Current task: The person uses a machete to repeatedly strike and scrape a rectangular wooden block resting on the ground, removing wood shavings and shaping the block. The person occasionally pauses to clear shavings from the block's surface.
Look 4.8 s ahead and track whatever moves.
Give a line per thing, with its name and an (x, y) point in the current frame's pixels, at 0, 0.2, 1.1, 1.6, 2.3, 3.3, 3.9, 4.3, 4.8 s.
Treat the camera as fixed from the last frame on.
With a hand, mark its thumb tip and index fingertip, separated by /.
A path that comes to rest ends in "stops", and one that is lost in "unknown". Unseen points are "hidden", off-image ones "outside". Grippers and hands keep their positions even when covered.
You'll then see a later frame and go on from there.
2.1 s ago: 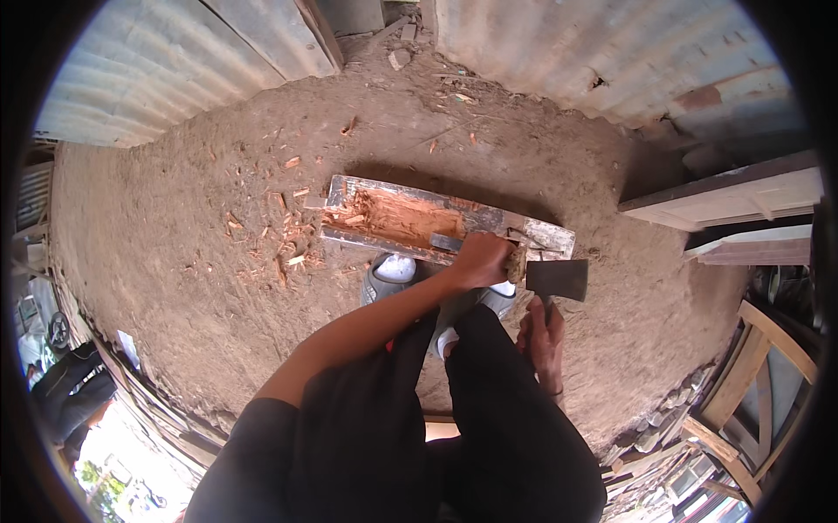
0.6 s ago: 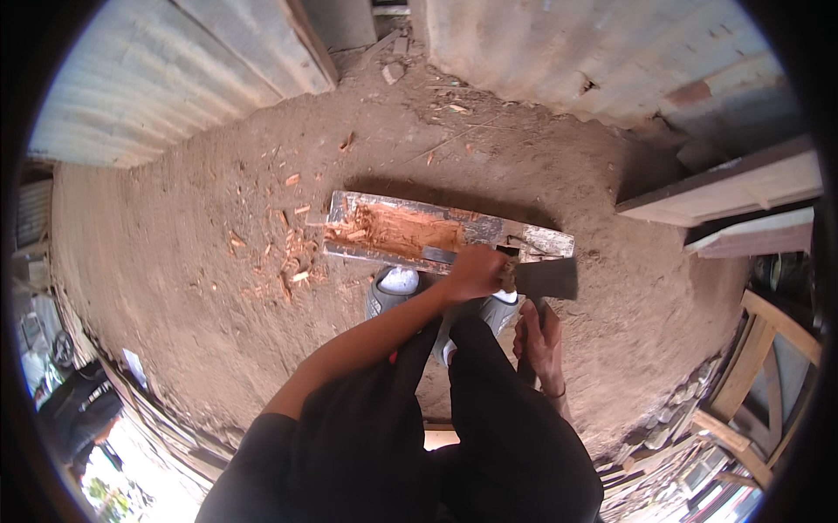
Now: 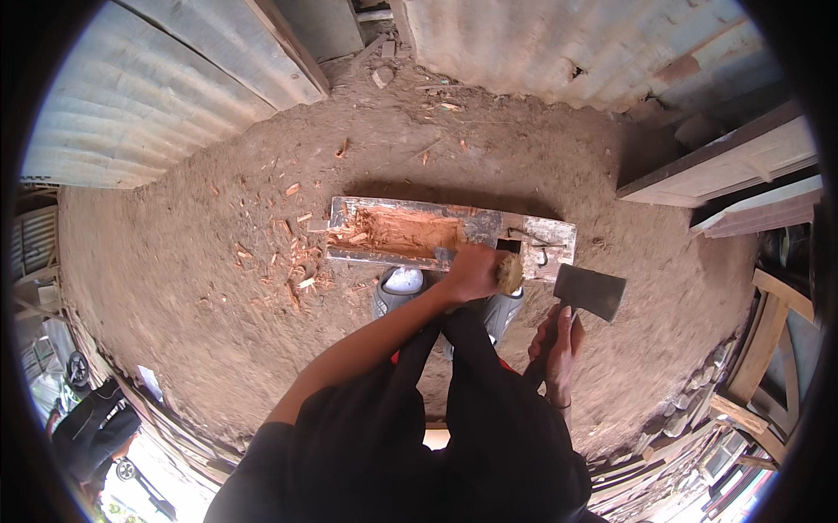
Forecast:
steel hatchet with dark handle: (583, 302) (577, 297) (576, 291) (567, 285) (585, 295) (551, 278) (586, 282) (584, 286) (545, 281)
right hand: (571, 307)/(550, 316) (559, 301)/(543, 314) (557, 297)/(542, 310) (557, 287)/(545, 304) (571, 301)/(554, 311) (541, 294)/(538, 310) (560, 291)/(553, 308) (550, 293)/(542, 309) (537, 295)/(533, 311)

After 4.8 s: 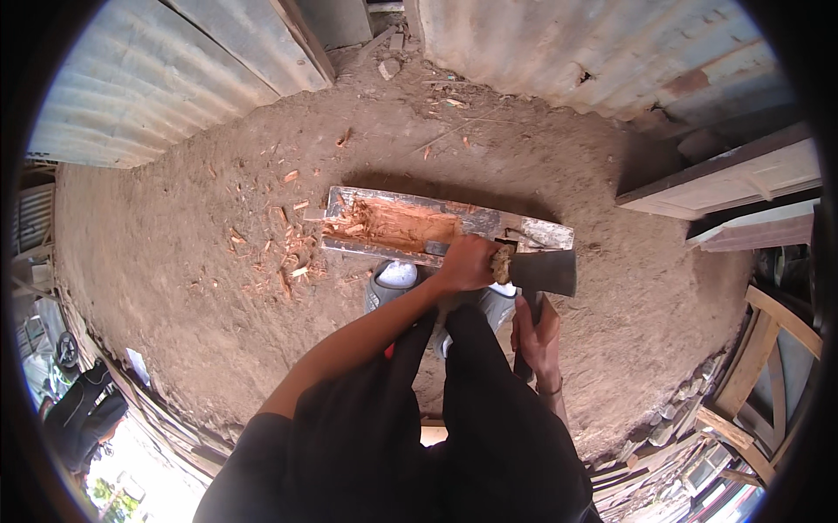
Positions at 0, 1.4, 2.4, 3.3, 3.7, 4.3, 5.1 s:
chisel with frayed wooden handle: (471, 258) (473, 253) (475, 264) (451, 254) (449, 251) (458, 259) (451, 251)
steel hatchet with dark handle: (541, 284) (556, 287) (587, 291) (588, 300) (569, 301) stops
left hand: (497, 271)/(498, 257) (491, 266)/(491, 253) (497, 286)/(502, 267) (476, 268)/(469, 260) (482, 258)/(463, 262) (477, 280)/(476, 258) (479, 251)/(464, 257)
right hand: (532, 297)/(527, 312) (532, 294)/(526, 308) (569, 300)/(552, 311) (573, 313)/(560, 327) (554, 318)/(546, 330) stops

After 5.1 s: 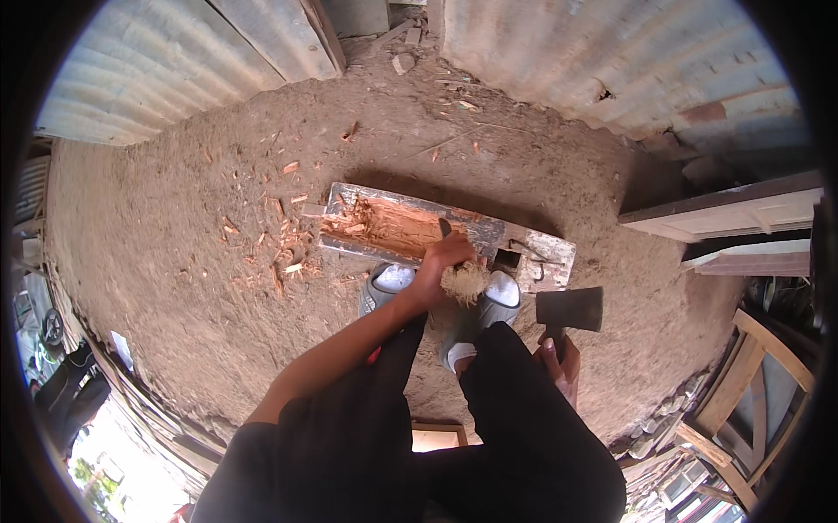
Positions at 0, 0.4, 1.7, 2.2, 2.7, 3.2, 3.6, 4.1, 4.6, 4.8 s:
chisel with frayed wooden handle: (456, 260) (463, 266) (469, 255) (476, 244) (480, 245) (470, 241) (467, 254) (464, 248) (462, 244) (462, 240)
steel hatchet with dark handle: (566, 318) (580, 316) (531, 333) (553, 301) (575, 276) (557, 290) (550, 292) (533, 311) (546, 322) (525, 290)
left hand: (484, 263)/(469, 268) (474, 293)/(480, 274) (485, 277)/(490, 255) (494, 260)/(497, 236) (497, 259)/(497, 232) (496, 252)/(489, 232) (481, 283)/(487, 259) (487, 277)/(488, 246) (487, 261)/(479, 238) (487, 257)/(476, 237)
right hand: (552, 336)/(542, 343) (548, 338)/(552, 337) (517, 349)/(525, 324) (525, 310)/(532, 291) (540, 294)/(542, 300) (528, 308)/(531, 316) (522, 314)/(525, 318) (511, 320)/(514, 310) (501, 321)/(508, 307) (507, 310)/(512, 292)

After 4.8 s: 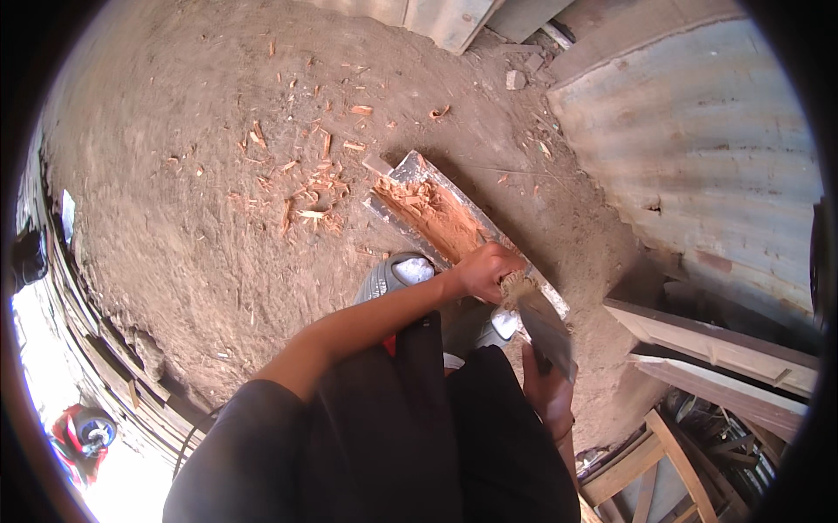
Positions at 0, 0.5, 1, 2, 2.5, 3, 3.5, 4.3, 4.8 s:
chisel with frayed wooden handle: (500, 268) (497, 274) (503, 269) (505, 269) (500, 271) (503, 266) (504, 261) (504, 266) (513, 258)
steel hatchet with dark handle: (546, 337) (538, 345) (576, 360) (580, 345) (567, 345) (567, 349) (538, 313) (565, 313) (612, 352)
left hand: (516, 293)/(514, 272) (507, 305)/(511, 285) (509, 294)/(518, 273) (522, 294)/(525, 269) (513, 294)/(521, 270) (520, 287)/(513, 269) (524, 278)/(517, 262) (512, 283)/(517, 269) (521, 273)/(528, 257)
right hand: (525, 348)/(534, 334) (517, 350)/(522, 337) (530, 356)/(540, 341) (549, 346)/(545, 349) (533, 351)/(539, 344) (532, 347)/(540, 341) (520, 337)/(526, 325) (543, 325)/(548, 322) (566, 338)/(561, 341)

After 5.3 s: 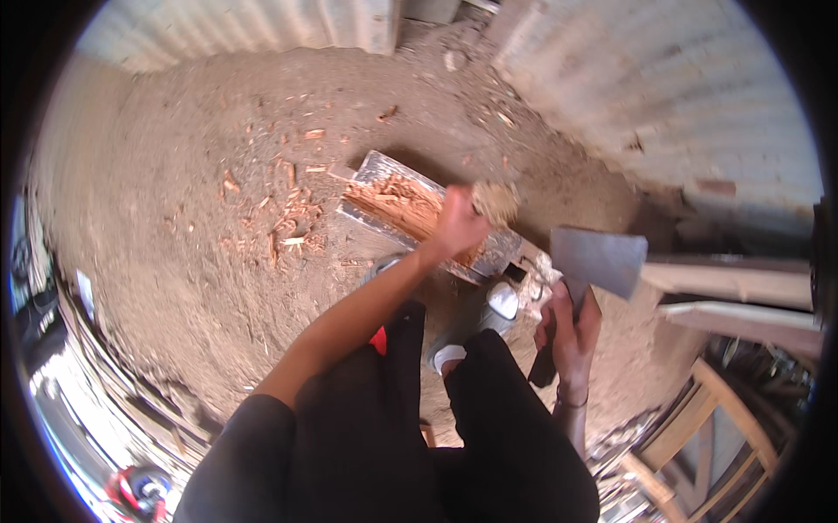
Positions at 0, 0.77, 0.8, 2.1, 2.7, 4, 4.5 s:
chisel with frayed wooden handle: (474, 217) (479, 253) (477, 252) (478, 236) (472, 232) (467, 238) (472, 245)
steel hatchet with dark handle: (591, 272) (582, 292) (582, 292) (588, 309) (573, 269) (569, 282) (580, 295)
left hand: (498, 211)/(502, 200) (495, 266)/(497, 243) (493, 268)/(495, 244) (498, 249)/(490, 233) (491, 240)/(490, 226) (485, 253)/(485, 228) (474, 261)/(481, 241)
right hand: (560, 283)/(553, 293) (559, 304)/(548, 308) (559, 304)/(549, 308) (550, 307)/(539, 313) (547, 276)/(537, 294) (551, 291)/(532, 301) (552, 307)/(540, 305)

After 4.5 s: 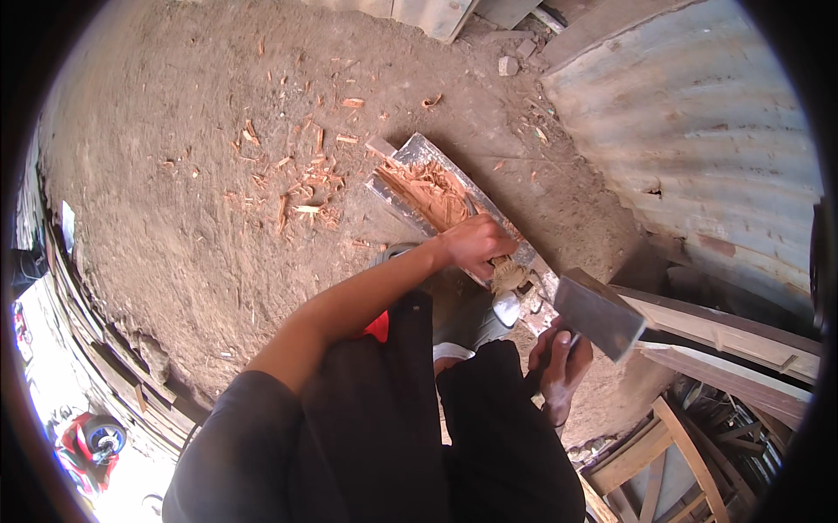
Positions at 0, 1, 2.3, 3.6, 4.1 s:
chisel with frayed wooden handle: (491, 251) (491, 233) (489, 249) (484, 247) (496, 241)
steel hatchet with dark handle: (593, 322) (578, 308) (567, 307) (549, 303) (538, 347)
left hand: (489, 266)/(501, 250) (501, 247)/(504, 227) (505, 270)/(507, 242) (503, 263)/(503, 241) (510, 257)/(512, 234)
right hand: (568, 328)/(553, 323) (546, 309)/(535, 314) (552, 317)/(531, 321) (530, 310)/(525, 316) (504, 336)/(514, 323)

